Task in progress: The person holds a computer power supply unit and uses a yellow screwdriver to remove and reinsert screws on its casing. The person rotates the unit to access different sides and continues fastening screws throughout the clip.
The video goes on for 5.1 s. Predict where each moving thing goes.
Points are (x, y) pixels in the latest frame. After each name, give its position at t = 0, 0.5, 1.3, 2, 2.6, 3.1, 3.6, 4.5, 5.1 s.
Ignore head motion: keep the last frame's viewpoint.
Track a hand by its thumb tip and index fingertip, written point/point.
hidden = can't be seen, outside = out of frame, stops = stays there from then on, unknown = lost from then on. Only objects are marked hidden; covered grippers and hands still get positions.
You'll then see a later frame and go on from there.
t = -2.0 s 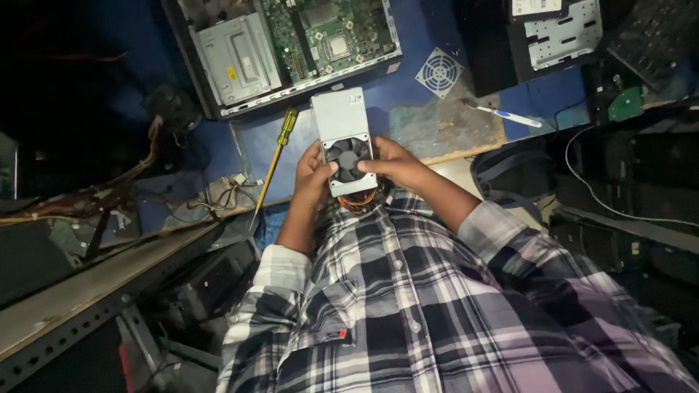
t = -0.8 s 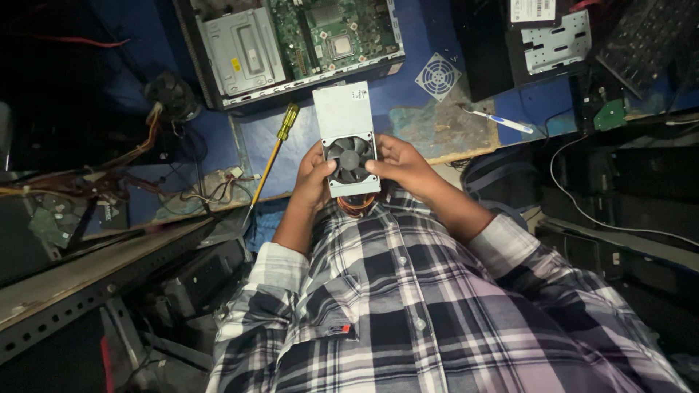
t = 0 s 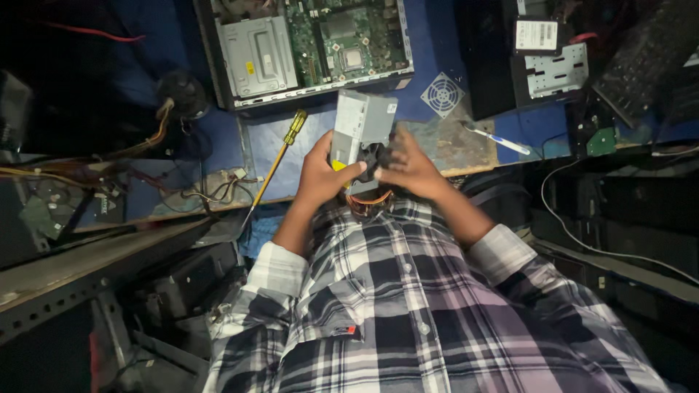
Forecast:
silver power supply unit: (363, 140) (379, 160) (375, 158) (376, 156) (366, 161) (367, 161) (358, 158) stops
long yellow screwdriver: (273, 170) (273, 170) (273, 170) (273, 170) (273, 170) (268, 173) (310, 162) (501, 147) (513, 144)
left hand: (362, 165)/(351, 133) (361, 186)/(366, 145) (382, 165)/(367, 148) (383, 163)/(365, 148) (334, 144)/(329, 132) (283, 155)/(278, 149) (357, 177)/(367, 161) (433, 41)/(437, 37) (427, 39)/(426, 42)
right hand: (378, 174)/(398, 124) (399, 170)/(386, 134) (387, 171)/(386, 139) (390, 174)/(390, 135) (390, 177)/(391, 129) (389, 178)/(395, 121) (393, 181)/(389, 156) (504, 190)/(505, 204) (513, 188)/(513, 201)

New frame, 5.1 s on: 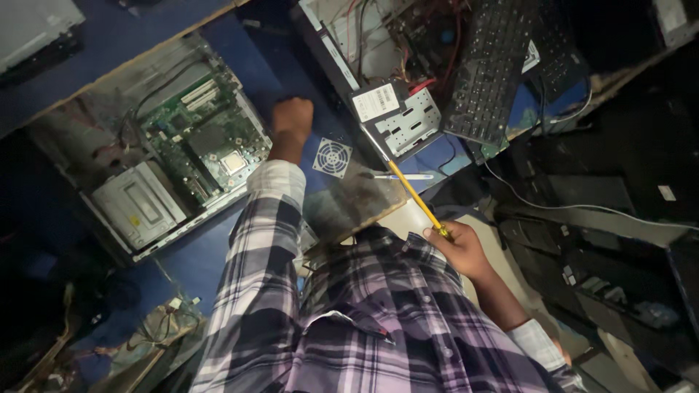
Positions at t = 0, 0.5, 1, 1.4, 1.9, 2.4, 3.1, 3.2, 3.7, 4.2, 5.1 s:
silver power supply unit: (307, 236) (307, 236) (307, 236) (307, 236) (307, 236) (307, 236) (305, 224) (307, 221) (313, 215) (316, 212) (321, 211)
long yellow screwdriver: (411, 190) (360, 204) (281, 253) (275, 262) (286, 262) (301, 260) (338, 245) (338, 244) (363, 240) (370, 247) (328, 245)
small silver screw: hidden hidden (172, 252) (168, 269) (185, 264) (199, 260) (257, 219) (259, 212) (292, 200) (296, 223) (277, 238)
left hand: (304, 111)/(305, 113) (258, 187)/(255, 173) (166, 263)/(167, 247) (164, 277)/(163, 261) (180, 271)/(183, 258) (195, 267)/(194, 251) (298, 270)/(258, 237) (306, 268)/(263, 233) (301, 249)/(281, 229) stops
right hand: (426, 233)/(433, 244) (395, 238)/(406, 245) (334, 269)/(356, 267) (327, 276)/(349, 272) (341, 280)/(352, 279) (361, 277)/(365, 269) (397, 273)/(397, 266) (399, 275)/(400, 268) (415, 277)/(419, 273) (425, 269)/(439, 253) (381, 252)/(405, 236)

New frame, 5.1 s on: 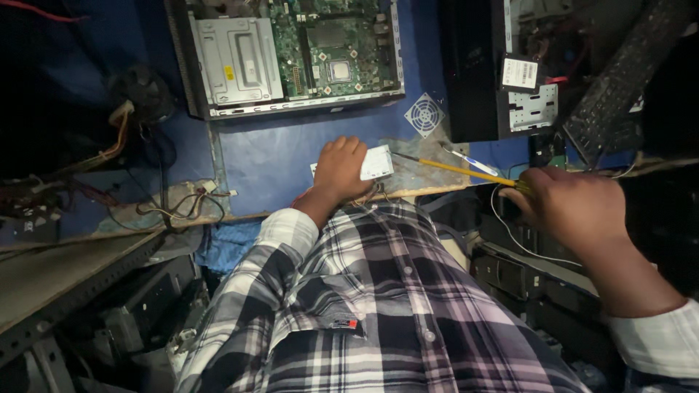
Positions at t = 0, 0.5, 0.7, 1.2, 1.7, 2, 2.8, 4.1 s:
long yellow screwdriver: (463, 170) (461, 169) (461, 168) (458, 168) (451, 159) (451, 159) (450, 155) (447, 147)
right hand: (506, 196)/(536, 190) (502, 192)/(529, 185) (504, 193)/(530, 185) (524, 200)/(521, 167) (493, 173)/(504, 162) (496, 176)/(486, 149) (484, 153)/(508, 146) (500, 165)/(497, 135)

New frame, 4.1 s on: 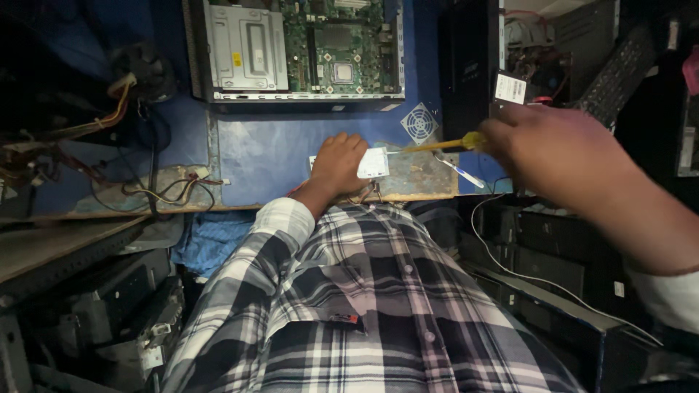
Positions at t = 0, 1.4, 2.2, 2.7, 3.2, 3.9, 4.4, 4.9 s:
right hand: (494, 162)/(492, 134) (489, 148)/(489, 141) (471, 154)/(502, 142) (472, 152)/(499, 148) (478, 150)/(482, 145) (480, 157)/(496, 155) (489, 154)/(482, 145) (472, 156)/(474, 149)

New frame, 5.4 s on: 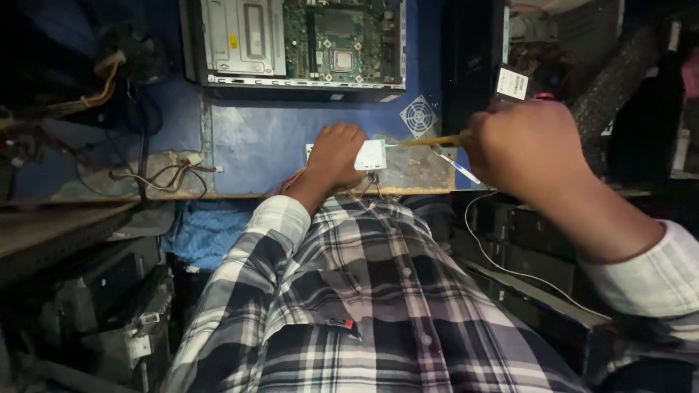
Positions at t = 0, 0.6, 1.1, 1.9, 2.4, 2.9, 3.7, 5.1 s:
silver power supply unit: (348, 156) (339, 158) (332, 156) (321, 152) (321, 152) (321, 152) (321, 152) (338, 154)
long yellow screwdriver: (439, 140) (487, 143) (492, 181) (481, 146) (382, 127) (340, 148) (348, 177) (364, 181)
small silver screw: hidden hidden hidden (440, 59) (295, 55) (222, 106) (245, 140) (273, 153)
left hand: (361, 171)/(359, 145) (387, 145)/(383, 131) (430, 77)/(429, 77) (440, 46)/(443, 44) (281, 65)/(284, 51) (211, 112)/(212, 96) (235, 144)/(228, 131) (297, 185)/(279, 157)
right hand: (466, 137)/(486, 140) (550, 181)/(546, 182) (524, 231)/(512, 243) (516, 202)/(508, 207) (447, 176)/(440, 177) (413, 185)/(407, 184) (415, 211)/(408, 214) (421, 208)/(426, 204)

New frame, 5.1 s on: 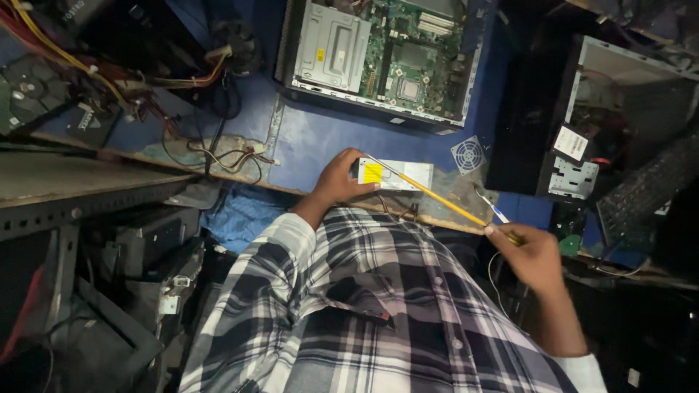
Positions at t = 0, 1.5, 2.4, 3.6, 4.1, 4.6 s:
silver power supply unit: (395, 175) (399, 172) (405, 168) stops
long yellow screwdriver: (439, 198) (435, 186) (396, 169) (401, 162) (409, 161) (400, 171)
small silver screw: (364, 154) (362, 166) (355, 174) stops
right hand: (491, 233)/(494, 231) (482, 210)/(498, 196) (419, 171)/(417, 150) (422, 157)/(455, 142) (430, 150)/(458, 149) (409, 168)/(429, 162)

